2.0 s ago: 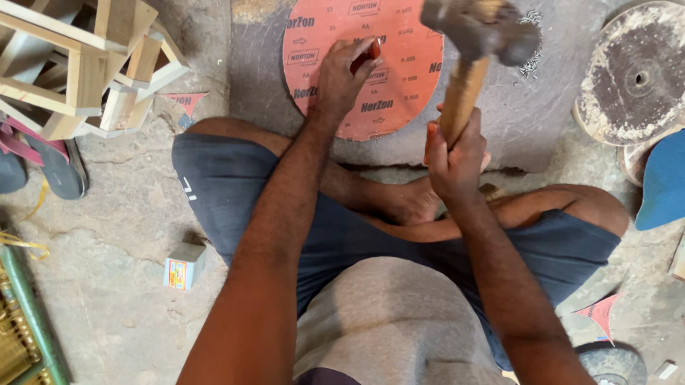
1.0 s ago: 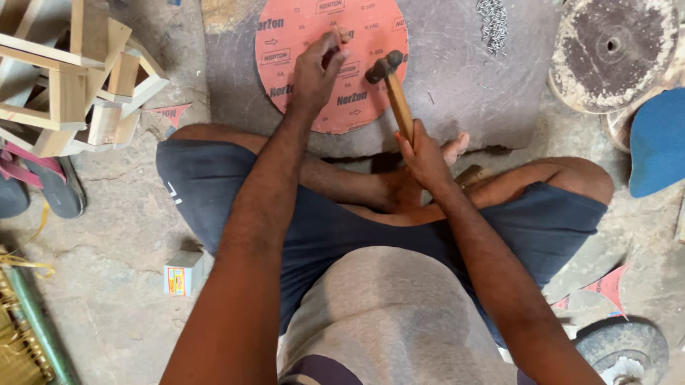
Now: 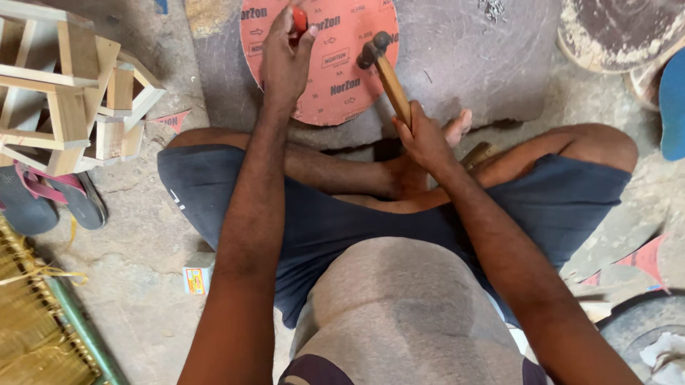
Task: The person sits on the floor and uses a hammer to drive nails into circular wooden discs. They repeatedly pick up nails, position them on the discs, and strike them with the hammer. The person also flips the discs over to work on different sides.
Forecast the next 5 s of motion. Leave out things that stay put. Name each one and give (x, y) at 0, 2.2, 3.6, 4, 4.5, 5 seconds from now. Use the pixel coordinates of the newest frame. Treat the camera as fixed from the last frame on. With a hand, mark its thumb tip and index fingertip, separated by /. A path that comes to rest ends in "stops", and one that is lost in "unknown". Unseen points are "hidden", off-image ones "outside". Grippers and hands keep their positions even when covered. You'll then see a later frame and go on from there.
right hand: (396, 119)/(408, 117) (389, 106)/(401, 96) (392, 114)/(405, 112) (392, 114)/(404, 109) (389, 109)/(399, 100) (387, 103)/(402, 102)

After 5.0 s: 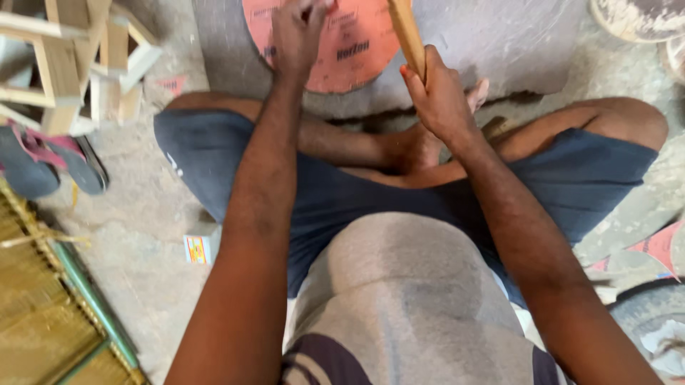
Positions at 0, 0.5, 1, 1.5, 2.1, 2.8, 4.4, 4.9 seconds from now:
wooden-handled hammer: (407, 32) (399, 45) (399, 41) (363, 22) (396, 47) (399, 47) (396, 47) (398, 38)
small red cutting blade: hidden (325, 6) (327, 5) (324, 3) (313, 10) (300, 19) hidden hidden
left hand: outside/(310, 1) outside/(309, 9) outside/(318, 5) (321, 4)/(316, 8) outside/(310, 9) outside (324, 2)/(304, 5) (320, 3)/(306, 4)
right hand: (401, 65)/(417, 65) (401, 82)/(416, 80) (401, 79)/(414, 78) (377, 54)/(391, 44) (401, 83)/(414, 84) (403, 85)/(417, 86) (397, 79)/(408, 75) (394, 66)/(411, 62)

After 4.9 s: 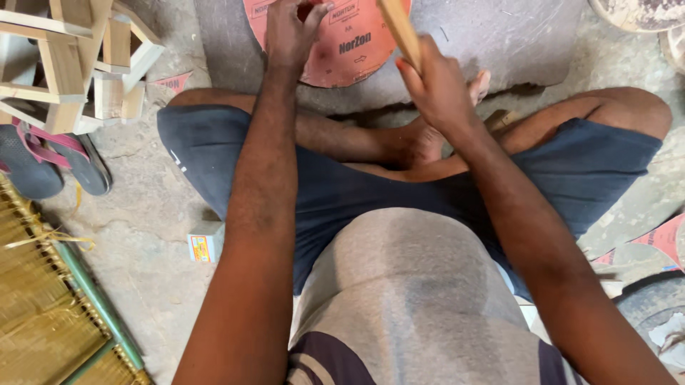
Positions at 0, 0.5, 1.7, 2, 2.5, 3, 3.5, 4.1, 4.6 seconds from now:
wooden-handled hammer: (400, 27) (420, 96) (410, 47) (416, 67) (426, 97) (428, 98) (422, 70) outside (420, 44)
blue sandpaper disc with orange printed back: (325, 18) (325, 18) outside outside stops
right hand: (397, 54)/(414, 51) (417, 118)/(424, 125) (333, 24)/outside (377, 73)/(376, 43) (433, 132)/(430, 132) (426, 132)/(431, 137) (419, 122)/(423, 121) (402, 46)/(413, 30) (418, 95)/(423, 93)

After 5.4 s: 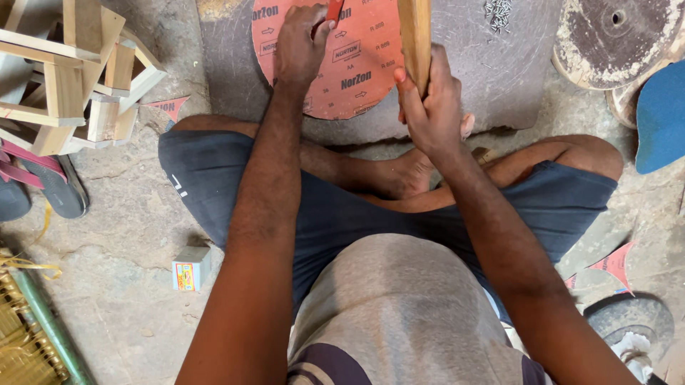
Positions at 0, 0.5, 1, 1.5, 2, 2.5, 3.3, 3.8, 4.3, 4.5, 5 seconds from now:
wooden-handled hammer: (415, 37) (432, 113) (417, 180) stops
blue sandpaper disc with orange printed back: (331, 41) (331, 41) (332, 29) (344, 23) (416, 115) (408, 116) (348, 174) (336, 224) (342, 156) (327, 192) (332, 183)
small red cutting blade: (335, 10) outside (270, 2) outside (353, 20) (339, 105) outside (327, 84) (237, 73) (277, 146) (282, 95)
small square sandpaper cutout: hidden hidden hidden hidden hidden hidden hidden hidden (370, 132) (359, 138) (356, 131)
left hand: (331, 22)/(327, 9) outside/(309, 10) (273, 6)/(269, 9) outside/(296, 4) (360, 35)/(365, 35) (348, 101)/(357, 103) (318, 32)/outside (327, 78)/(331, 47) (241, 78)/(255, 43) (292, 160)/(306, 151) (286, 98)/(302, 84)
right hand: (398, 71)/(406, 62) (425, 153)/(432, 161) (340, 79)/(340, 47) (339, 74)/(338, 35) (468, 118)/(441, 105) (422, 118)/(417, 102) (385, 190)/(363, 182) (373, 205)/(371, 205) (375, 136)/(366, 127) (369, 140)/(356, 135) (354, 134)/(354, 111)

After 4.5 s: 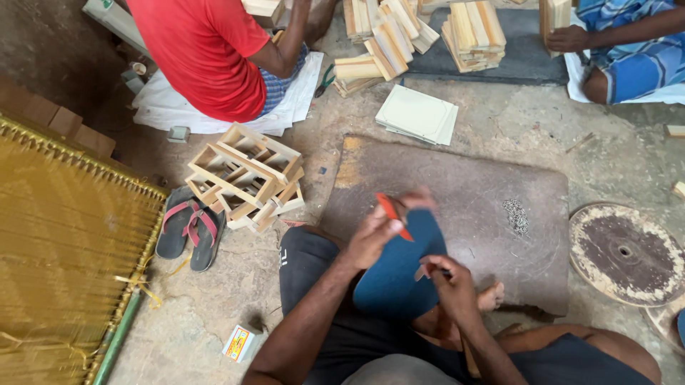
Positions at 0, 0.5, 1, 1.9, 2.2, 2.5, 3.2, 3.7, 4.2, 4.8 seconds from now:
blue sandpaper disc with orange printed back: (401, 269) (403, 278) (383, 270) (384, 293) (383, 276) (550, 293) outside outside outside outside
small red cutting blade: (393, 216) (395, 210) (373, 167) (351, 209) (361, 180) (290, 192) hidden hidden hidden hidden
wooden disc with one worn dark face: (625, 252) (625, 252) (625, 252) (625, 252) (625, 252) (625, 252) (625, 252) (625, 252) (659, 282) (513, 177)
small square sandpaper cutout: (425, 269) (423, 267) (407, 273) (548, 303) (589, 311) stops
left hand: (397, 224)/(404, 225) (398, 210)/(406, 209) (364, 171)/(376, 175) (324, 140)/(333, 141) (356, 180)/(364, 182) (288, 215)/(292, 215) (294, 222)/(290, 217) (572, 294)/(596, 264) (596, 318)/(619, 289) (444, 151)/(442, 152)
right hand: (433, 269)/(424, 263) (423, 264)/(426, 252) (411, 277)/(410, 278) (514, 292)/(510, 291) unknown

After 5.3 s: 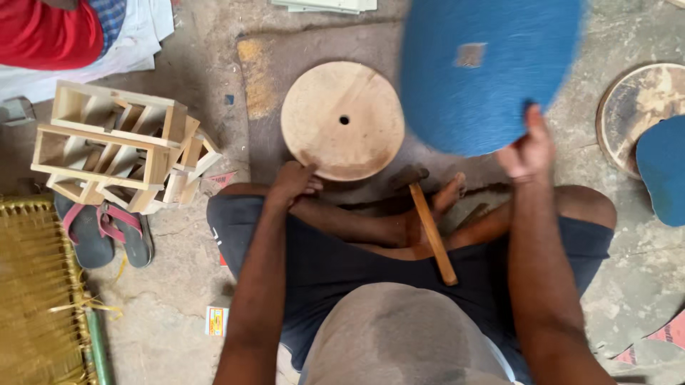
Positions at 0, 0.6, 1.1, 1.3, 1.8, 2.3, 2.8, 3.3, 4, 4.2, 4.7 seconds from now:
blue sandpaper disc with orange printed back: (482, 56) (351, 128) (351, 131) (351, 130) (353, 129) (355, 123) (348, 138) stops
left hand: (314, 168)/(314, 172) (316, 146)/(294, 135) (315, 146)/(292, 140) (316, 147)/(284, 135) (354, 82)/(338, 65) (353, 76)/(337, 61) (350, 93)/(334, 81) (349, 90)/(336, 76) stops
right hand: (534, 110)/(511, 97) (394, 141)/(419, 115) (392, 140)/(411, 109) (393, 140)/(409, 111) (393, 135)/(412, 103) (372, 189)/(364, 156) (389, 173)/(390, 146) (450, 86)/(462, 65) (458, 88)/(461, 75) (477, 71)/(482, 58) outside

